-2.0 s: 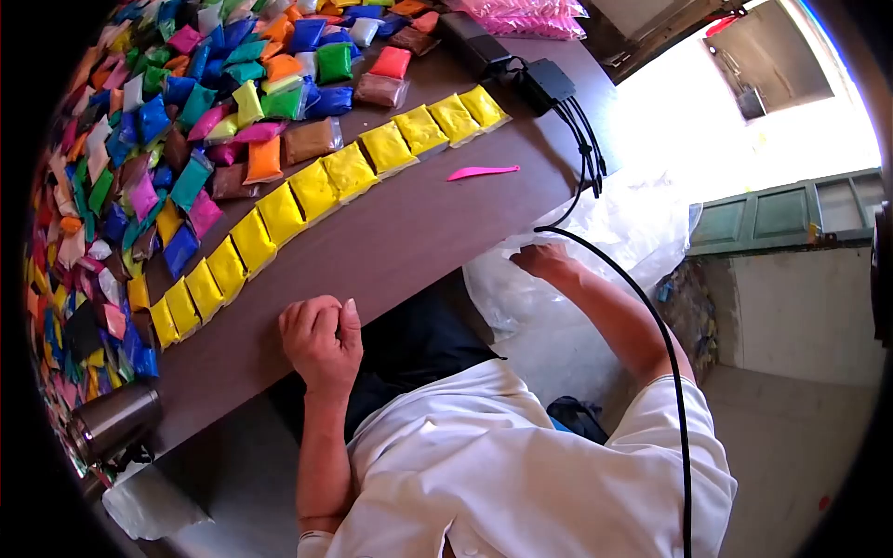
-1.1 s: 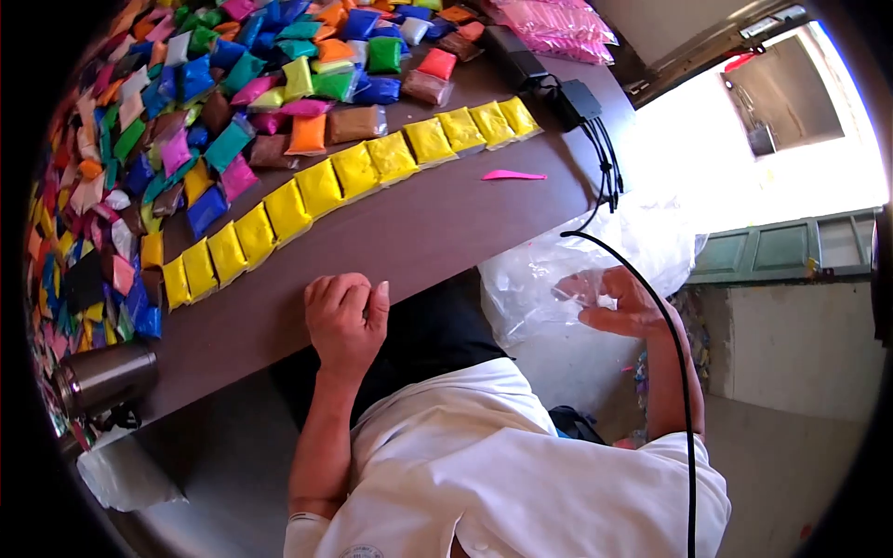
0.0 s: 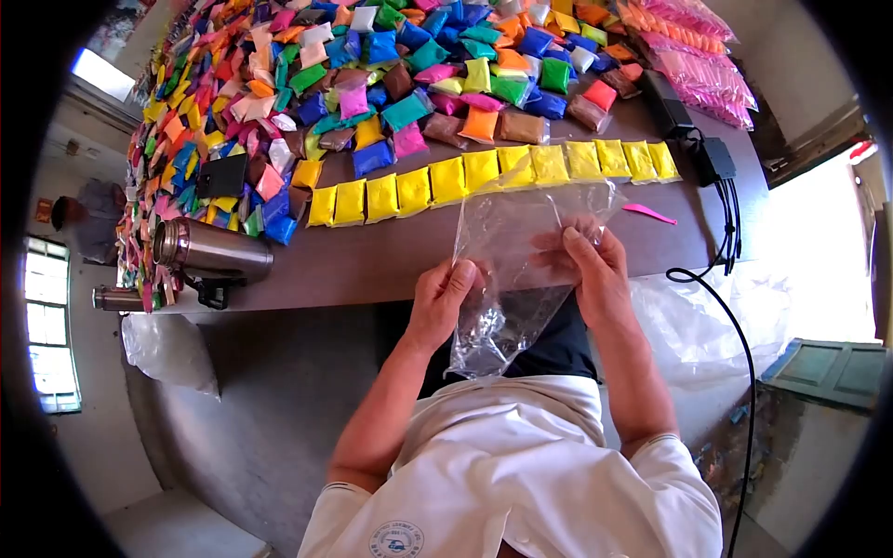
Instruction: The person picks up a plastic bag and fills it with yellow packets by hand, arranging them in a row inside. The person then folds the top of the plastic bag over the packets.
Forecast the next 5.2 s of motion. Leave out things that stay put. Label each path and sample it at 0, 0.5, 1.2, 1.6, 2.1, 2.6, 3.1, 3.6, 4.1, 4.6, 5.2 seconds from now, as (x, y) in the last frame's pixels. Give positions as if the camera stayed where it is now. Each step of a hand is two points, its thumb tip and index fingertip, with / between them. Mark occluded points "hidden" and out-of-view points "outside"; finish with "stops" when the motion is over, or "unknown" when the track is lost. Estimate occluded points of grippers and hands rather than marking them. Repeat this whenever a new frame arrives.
clear plastic bag: (527, 262) (563, 248) (586, 237) (585, 237) (584, 232) (561, 239) (474, 223) (488, 195) (497, 221) (497, 233) (490, 225)
left hand: (472, 266)/(482, 280) (450, 262)/(481, 278) (501, 303)/(489, 285) (505, 304)/(490, 286) (506, 307)/(491, 290) (466, 272)/(477, 270) (370, 237)/(393, 248) (396, 249)/(408, 260) (396, 252)/(408, 262) (397, 254)/(403, 257) (404, 248)/(412, 254)
right hand: (572, 230)/(561, 224) (628, 229)/(618, 220) (635, 246)/(627, 233) (637, 235)/(622, 226) (639, 224)/(621, 216) (647, 241)/(642, 233) (586, 263)/(579, 266) (455, 278)/(448, 241) (447, 295)/(449, 287) (418, 312)/(419, 301) (521, 253)/(520, 249)

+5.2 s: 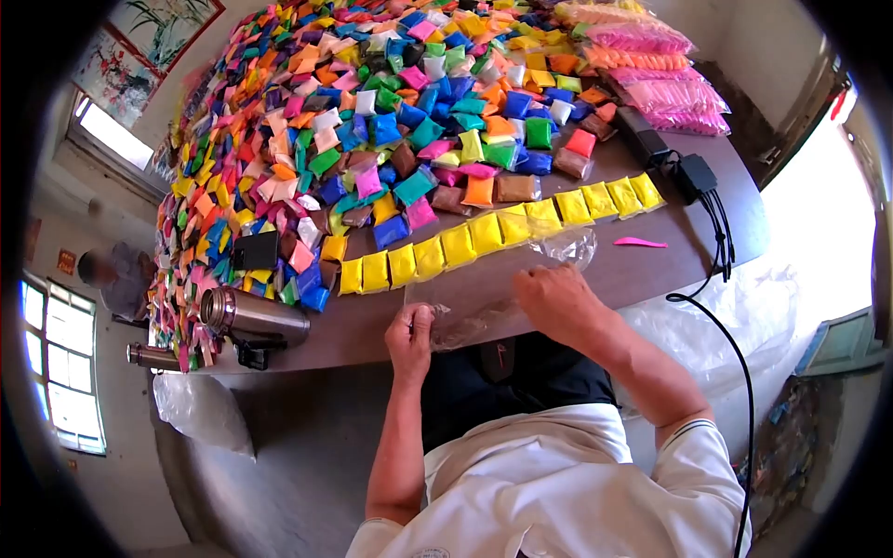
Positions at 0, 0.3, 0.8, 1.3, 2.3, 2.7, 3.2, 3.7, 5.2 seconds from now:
clear plastic bag: (495, 279) (497, 294) (493, 299) (503, 293) (506, 291) (502, 294) (502, 299) (503, 311) (513, 291)
right hand: (524, 298)/(524, 295) (539, 313)/(540, 283) (549, 307)/(550, 274) (522, 324)/(515, 299) (512, 314)/(506, 284) (540, 303)/(538, 274) (460, 363)/(452, 343) (441, 365)/(428, 344) (442, 357)/(444, 349)

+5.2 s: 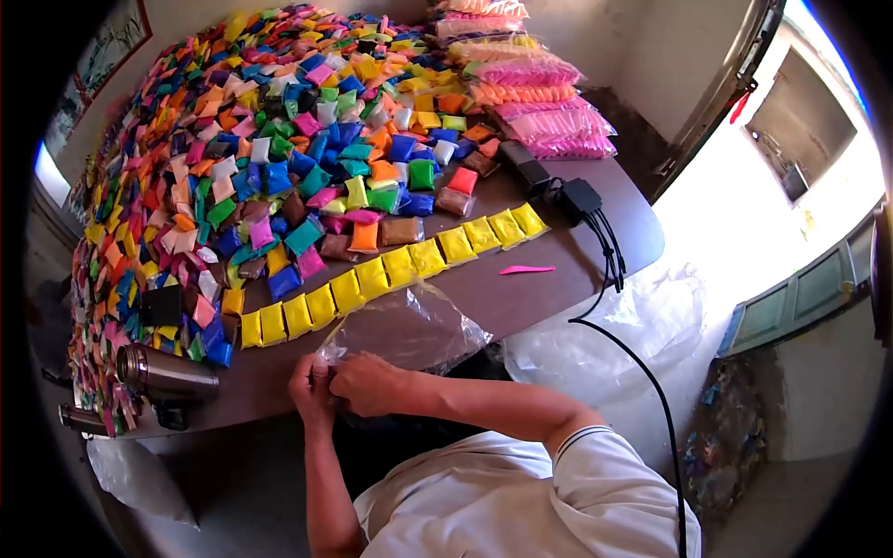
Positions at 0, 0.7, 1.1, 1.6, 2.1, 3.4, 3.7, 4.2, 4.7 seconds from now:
clear plastic bag: (405, 331) (394, 328) (386, 328) (392, 334) (395, 335) (392, 336) (392, 335) (395, 333) (396, 329)
right hand: (346, 402)/(347, 394) (356, 391)/(355, 378) (404, 346)/(407, 334) (377, 379)/(378, 365) (341, 400)/(340, 391) (347, 396)/(339, 390) (353, 395)/(342, 392) (352, 392)/(339, 385) (346, 387)/(342, 383)

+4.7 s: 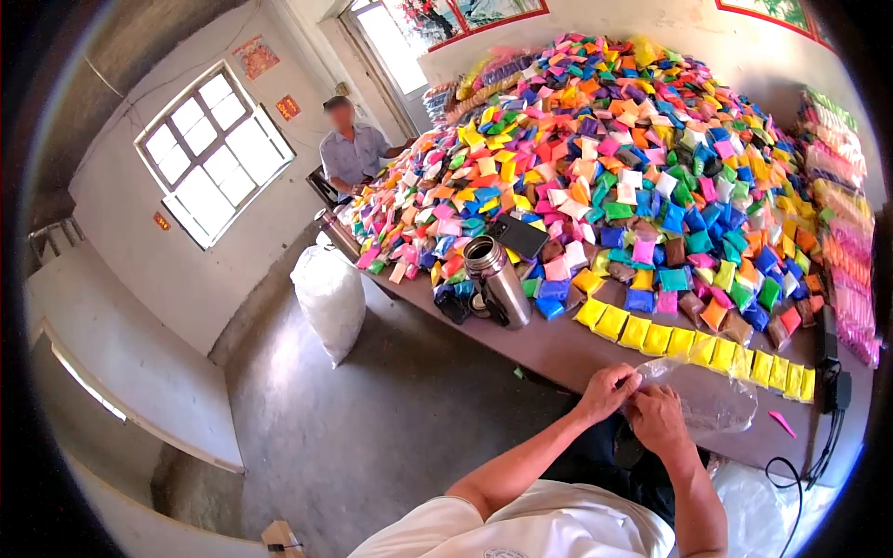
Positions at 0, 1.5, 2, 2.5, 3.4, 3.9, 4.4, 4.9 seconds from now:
right hand: (633, 407)/(632, 402) (630, 409)/(630, 400) (654, 412)/(658, 396) (707, 425)/(717, 413) (662, 421)/(665, 411) (628, 420)/(626, 408) (627, 420)/(625, 407) (676, 430)/(684, 417)

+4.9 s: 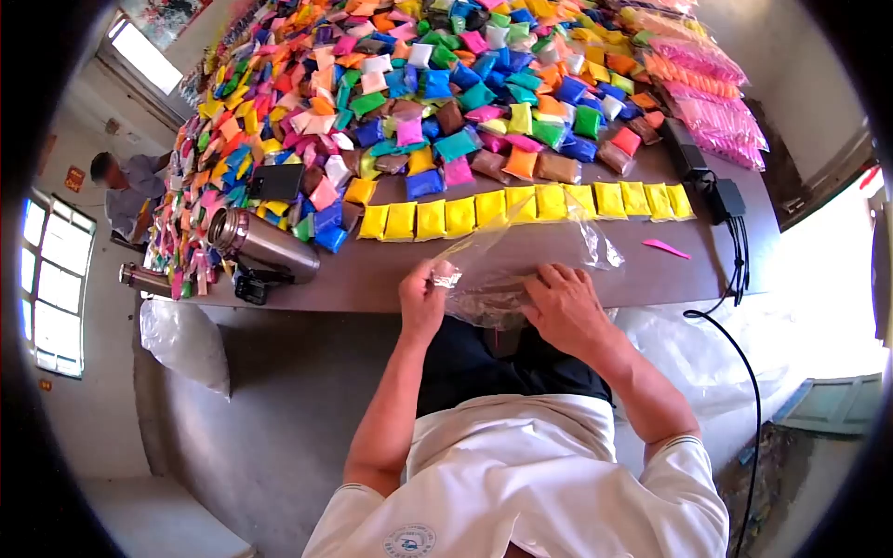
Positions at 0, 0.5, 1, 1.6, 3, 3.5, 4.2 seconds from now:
pair of yellow packets: (668, 202) (668, 202) (668, 202) (667, 203) (654, 188) (672, 183) (501, 288)
right hand: (530, 307)/(533, 289) (561, 300)/(563, 284) (650, 230)/(650, 224) (680, 219)/(687, 194) (650, 214)/(659, 183) (685, 195)/(690, 185) (527, 281)/(536, 283)

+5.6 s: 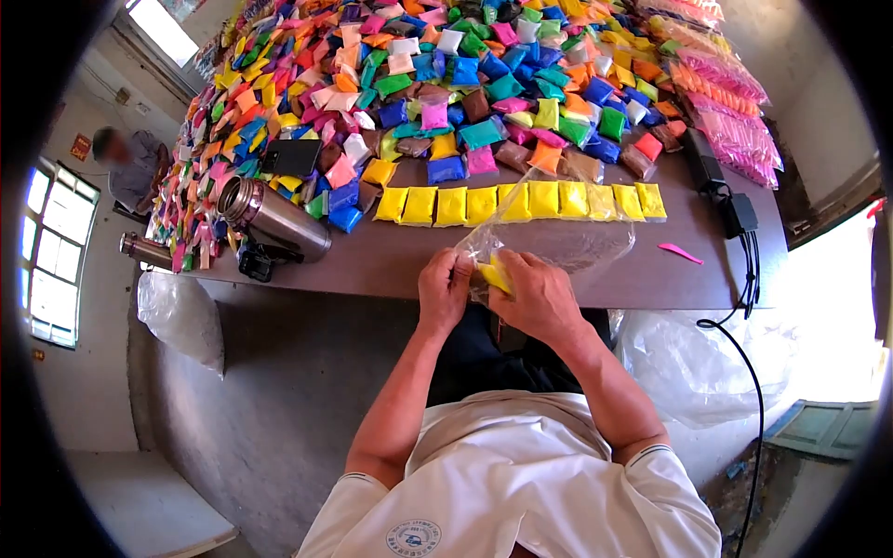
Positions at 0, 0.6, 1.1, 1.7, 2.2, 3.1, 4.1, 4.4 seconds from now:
left hand: (471, 256)/(464, 265) (473, 258)/(469, 261) (472, 255)/(467, 258) (468, 253)/(466, 255) (473, 256)/(472, 261) (474, 257)/(468, 263) (487, 267)/(474, 263) (487, 265)/(475, 264)

